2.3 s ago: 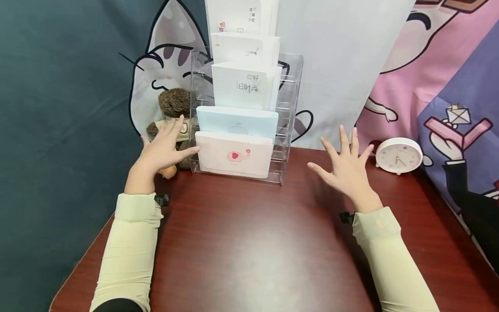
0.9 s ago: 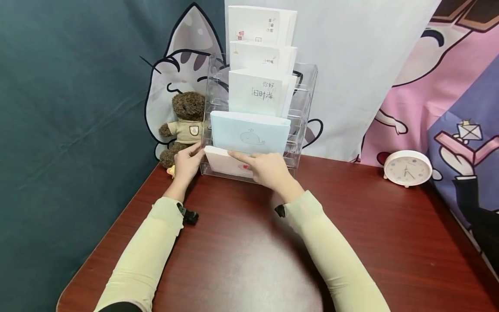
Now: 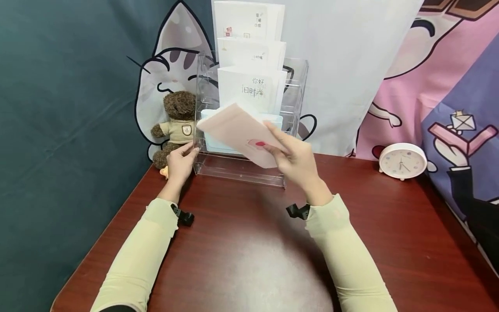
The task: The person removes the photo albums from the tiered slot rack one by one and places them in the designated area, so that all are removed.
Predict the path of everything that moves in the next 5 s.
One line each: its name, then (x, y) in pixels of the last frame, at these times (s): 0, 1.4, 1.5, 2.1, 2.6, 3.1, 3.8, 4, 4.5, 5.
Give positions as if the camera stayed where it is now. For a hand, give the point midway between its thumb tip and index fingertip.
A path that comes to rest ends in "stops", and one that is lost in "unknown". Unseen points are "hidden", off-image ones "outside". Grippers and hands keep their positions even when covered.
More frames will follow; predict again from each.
pink elephant photo album stack: (246, 137) (324, 155) (322, 158) (316, 168) (314, 171) (312, 173) (310, 173) (310, 173) (309, 174) (296, 178)
right hand: (264, 136) (342, 151) (340, 153) (333, 161) (330, 164) (328, 169) (328, 171) (330, 170) (333, 168) (297, 138)

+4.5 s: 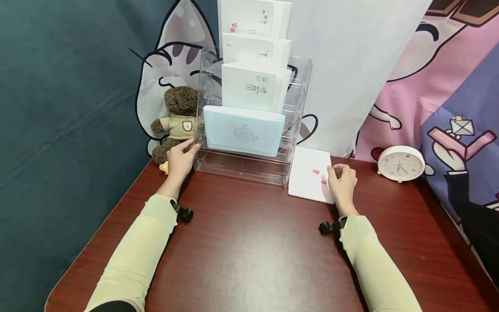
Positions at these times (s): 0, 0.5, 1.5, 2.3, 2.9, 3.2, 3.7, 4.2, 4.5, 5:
blue whale photo album stack: (243, 132) (243, 132) (241, 134) (239, 140) (238, 138) (242, 135) (260, 124) (304, 125) (325, 133) (343, 144)
right hand: (333, 168) (299, 138) (233, 124) (236, 136) (248, 142) (257, 137) (280, 125) (329, 127) (352, 133) (370, 144)

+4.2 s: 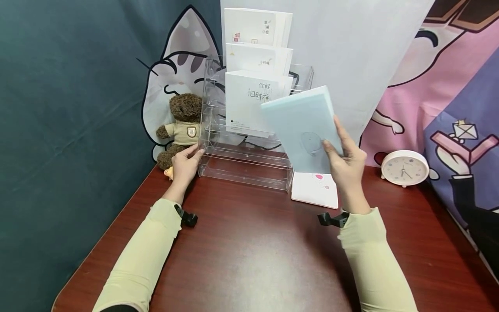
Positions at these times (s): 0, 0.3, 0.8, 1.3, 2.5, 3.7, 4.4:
blue whale photo album stack: (306, 130) (327, 137) (346, 149) (366, 170) (361, 189) stops
right hand: (330, 131) (354, 137) (372, 147) (391, 165) (380, 185) (379, 186) (383, 183)

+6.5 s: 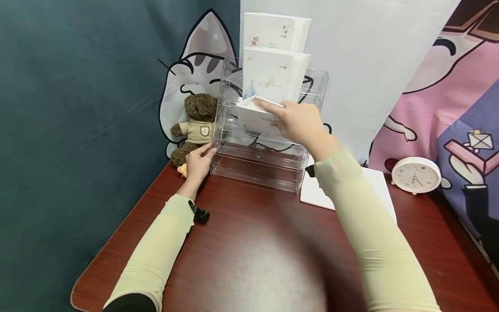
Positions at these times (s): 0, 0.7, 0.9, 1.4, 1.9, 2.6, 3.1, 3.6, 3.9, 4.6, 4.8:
white photo album stack with Chinese lettering: (267, 117) (273, 119) (275, 120) (283, 118) (290, 117) (304, 136) (299, 143) (264, 207) (255, 222) (248, 216) (247, 216)
right hand: (263, 111) (277, 116) (286, 120) (301, 123) (310, 120) (326, 138) (326, 145) (272, 187) (259, 196) (256, 192) (256, 192)

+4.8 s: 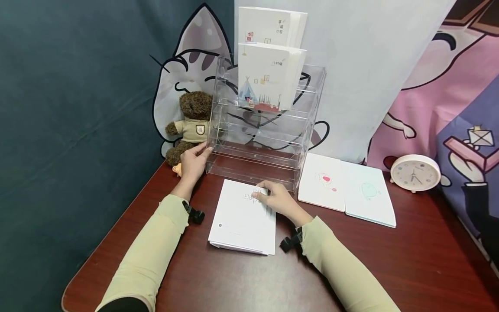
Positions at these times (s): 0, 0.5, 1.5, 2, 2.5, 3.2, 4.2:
white photo album stack with tent illustration: (270, 77) (270, 77) (270, 77) (270, 77) (270, 77) (266, 78) (259, 89)
right hand: (253, 191) (252, 193) (251, 184) (253, 168) (259, 120) (274, 61) (259, 83)

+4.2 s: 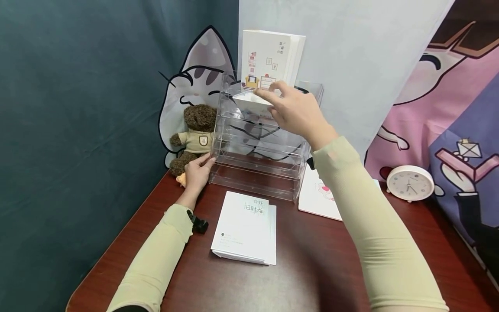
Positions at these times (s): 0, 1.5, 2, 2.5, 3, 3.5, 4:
white photo album stack with tent illustration: (263, 104) (259, 113) (260, 109) (265, 125) (279, 151) (295, 166) (304, 198)
right hand: (262, 98) (261, 117) (271, 118) (281, 142) (299, 161) (320, 165) (322, 179)

